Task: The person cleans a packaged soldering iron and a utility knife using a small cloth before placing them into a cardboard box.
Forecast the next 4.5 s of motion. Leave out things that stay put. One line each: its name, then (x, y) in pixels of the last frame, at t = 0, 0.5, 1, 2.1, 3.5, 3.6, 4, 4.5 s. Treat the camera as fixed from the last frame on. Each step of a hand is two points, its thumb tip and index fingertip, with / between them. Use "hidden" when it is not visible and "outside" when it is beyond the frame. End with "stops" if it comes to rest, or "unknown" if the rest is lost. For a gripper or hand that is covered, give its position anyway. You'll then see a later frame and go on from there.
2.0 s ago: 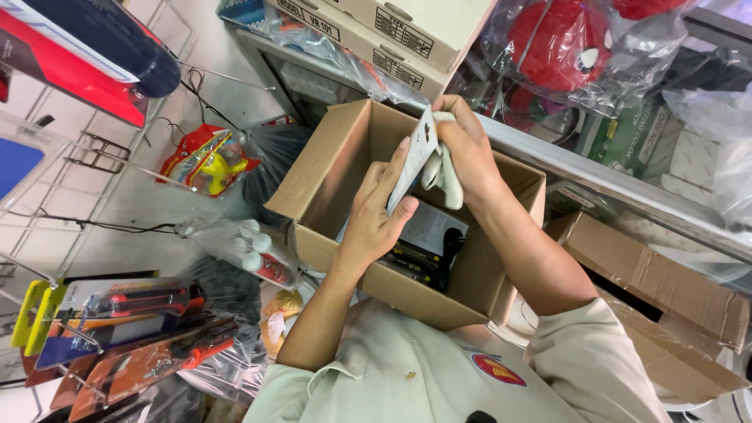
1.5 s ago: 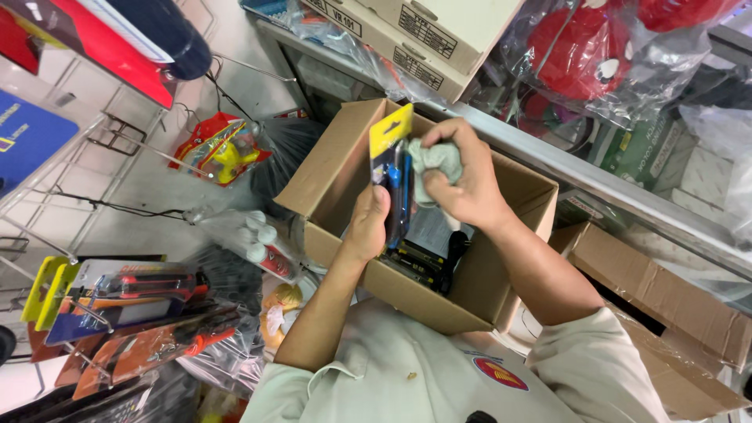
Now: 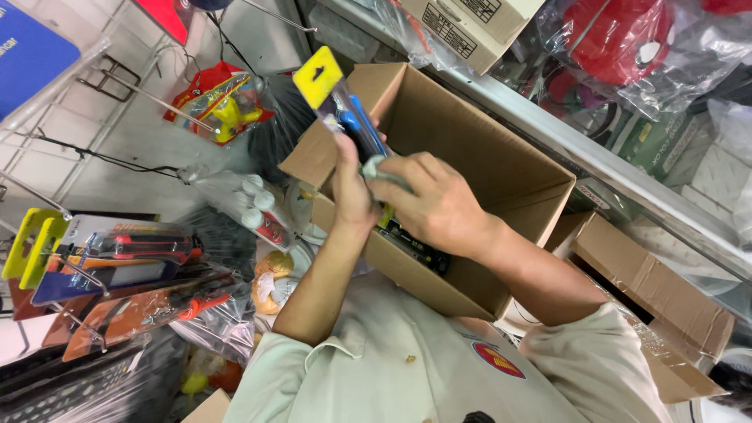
blue utility knife in yellow-topped blister pack: (350, 125) (318, 125) (310, 128) (398, 134) (265, 264) (242, 274) (162, 319) (144, 330)
small pale green cloth: (382, 174) (396, 156) (425, 192) (423, 134) (335, 315) (310, 325) (213, 352) (199, 350)
left hand: (332, 138)/(369, 120) (284, 126)/(342, 105) (284, 134)/(325, 110) (367, 132)/(406, 111) (287, 313)/(238, 274) (264, 323)/(214, 291) (198, 344)/(145, 337) (172, 354)/(115, 351)
right hand: (399, 209)/(380, 191) (414, 188)/(399, 171) (432, 193)/(414, 168) (426, 163)/(411, 134) (292, 315)/(295, 282) (271, 324)/(263, 286) (190, 353)/(118, 284) (174, 352)/(106, 287)

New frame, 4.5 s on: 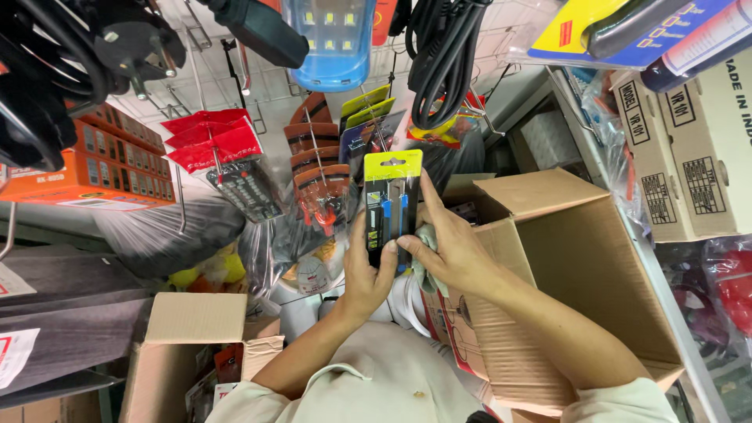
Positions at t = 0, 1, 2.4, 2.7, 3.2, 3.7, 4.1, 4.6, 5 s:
blue utility knife in yellow-topped blister pack: (391, 211) (376, 151) stops
yellow utility knife in yellow-topped blister pack: hidden hidden hidden hidden (541, 274) (616, 261) (598, 234) (614, 258) (617, 279)
small pale green cloth: (428, 258) (455, 220) (560, 228) (559, 230) (556, 214) (596, 242) (630, 265) (676, 297) (685, 300)
left hand: (391, 243)/(367, 207) (466, 245)/(443, 185) (551, 238)/(574, 219) (549, 239)/(577, 218) (548, 230)/(583, 222) (604, 293)/(615, 261) (621, 265)/(625, 245) (617, 271)/(630, 275) (604, 251)/(619, 294)
right hand: (403, 243)/(430, 170) (480, 206)/(455, 186) (506, 285)/(515, 276) (467, 307)/(472, 299) (541, 288)/(557, 271) (647, 269)/(639, 251) (614, 260)/(601, 238) (705, 272)/(713, 273) (676, 271)/(691, 253)

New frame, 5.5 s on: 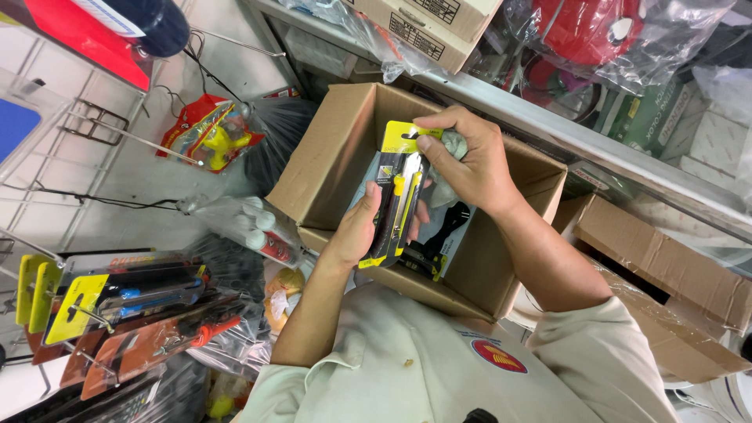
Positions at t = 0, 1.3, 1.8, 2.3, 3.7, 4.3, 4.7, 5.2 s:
yellow utility knife in yellow-topped blister pack: (396, 196) (382, 180) (394, 174) (382, 171) (346, 166) (306, 172) (286, 169) (275, 175)
small pale green cloth: (448, 162) (400, 145) (425, 158) (392, 153) (370, 163) (385, 154) (363, 196) (345, 245)
left hand: (367, 183)/(424, 183) (365, 177)/(402, 184) (393, 198)/(392, 154) (372, 187)/(383, 155) (329, 178)/(348, 155) (275, 187)/(319, 143) (252, 184)/(285, 140) (245, 190)/(263, 146)
right hand: (423, 142)/(421, 127) (395, 184)/(399, 148) (404, 158)/(418, 130) (393, 195)/(386, 178) (371, 201)/(365, 172) (395, 180)/(393, 151) (376, 221)/(357, 196) (368, 261)/(343, 244)

